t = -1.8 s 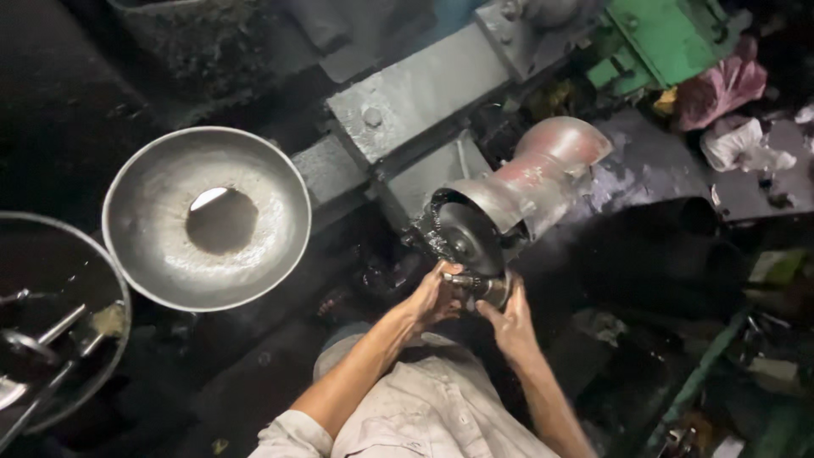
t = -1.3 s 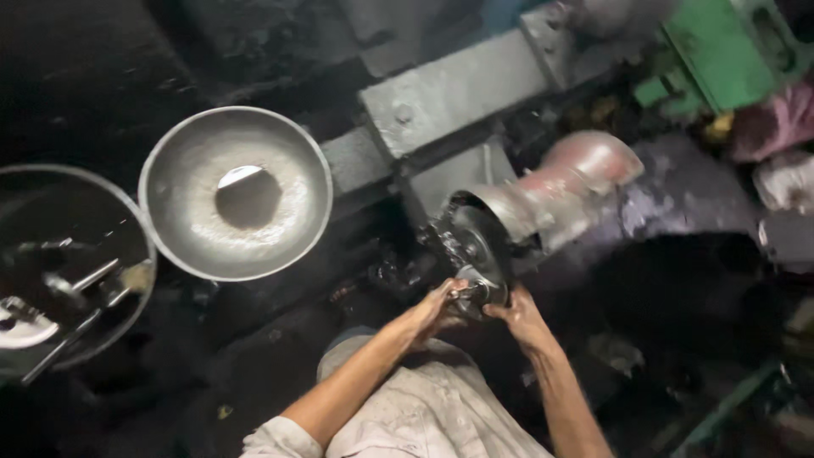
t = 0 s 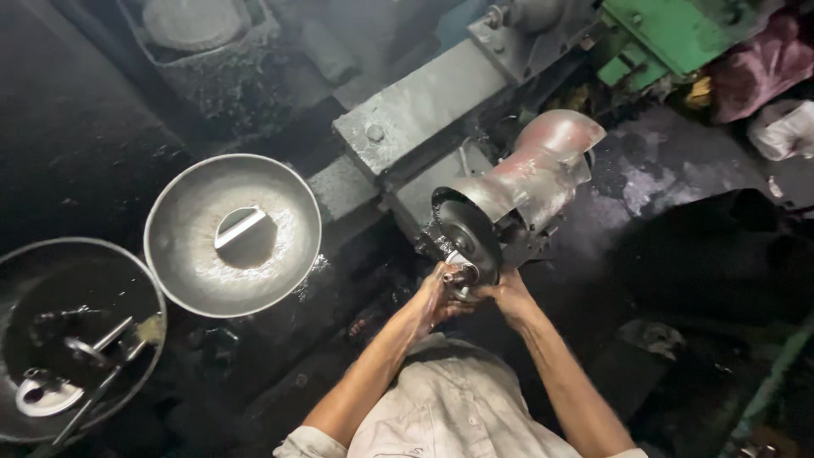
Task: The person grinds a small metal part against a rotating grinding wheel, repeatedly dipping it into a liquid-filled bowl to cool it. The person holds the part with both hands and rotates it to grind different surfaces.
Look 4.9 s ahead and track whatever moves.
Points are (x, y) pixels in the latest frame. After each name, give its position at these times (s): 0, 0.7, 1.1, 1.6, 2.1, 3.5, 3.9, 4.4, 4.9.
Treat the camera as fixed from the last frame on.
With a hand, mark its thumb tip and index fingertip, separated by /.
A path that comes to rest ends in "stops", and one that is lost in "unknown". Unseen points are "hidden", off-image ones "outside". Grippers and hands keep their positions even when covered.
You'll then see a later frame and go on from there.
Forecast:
shiny round metal part with shaft: (460, 279) (472, 288) (467, 287) (460, 286) (456, 278) (470, 288) (473, 292) (461, 289) (486, 296)
left hand: (452, 268)/(471, 279) (450, 277)/(469, 286) (448, 281)/(465, 292) (443, 281)/(457, 290) (442, 273)/(456, 280) (458, 276)/(475, 281) (460, 286)/(476, 294) (444, 277)/(469, 287) (473, 292)/(483, 281)
right hand: (474, 296)/(472, 268) (482, 303)/(482, 279) (478, 304)/(479, 280) (470, 304)/(473, 285) (472, 293)/(471, 275) (485, 296)/(484, 275) (485, 309)/(480, 289) (475, 295)/(472, 276) (495, 310)/(500, 278)

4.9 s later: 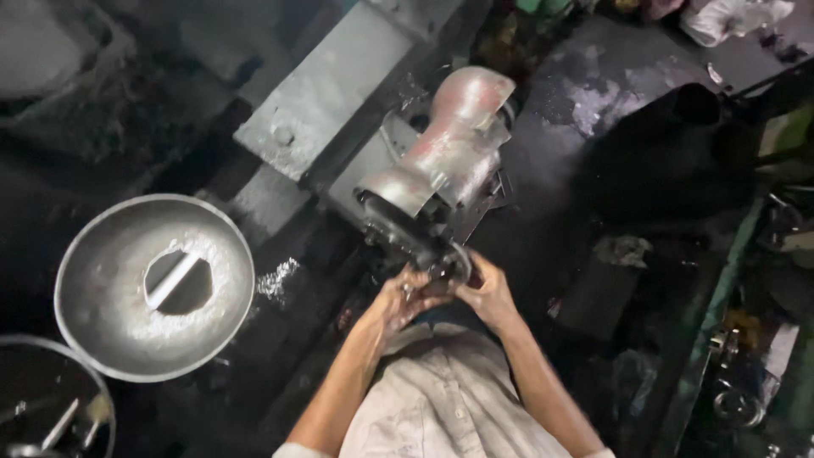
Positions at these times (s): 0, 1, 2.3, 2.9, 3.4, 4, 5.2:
shiny round metal part with shaft: (441, 271) (433, 282) (436, 258) (442, 276) (424, 268) (432, 267) (441, 281)
left hand: (426, 272)/(437, 255) (425, 291)/(422, 264) (420, 254)/(434, 251) (432, 282)/(426, 268) (408, 265)/(421, 259) (418, 261)/(428, 255) (429, 283)/(433, 269)
right hand: (453, 283)/(452, 248) (438, 306)/(436, 275) (446, 271)/(445, 241) (454, 276)/(455, 250) (436, 262)/(434, 257) (444, 257)/(445, 250) (455, 282)/(445, 252)

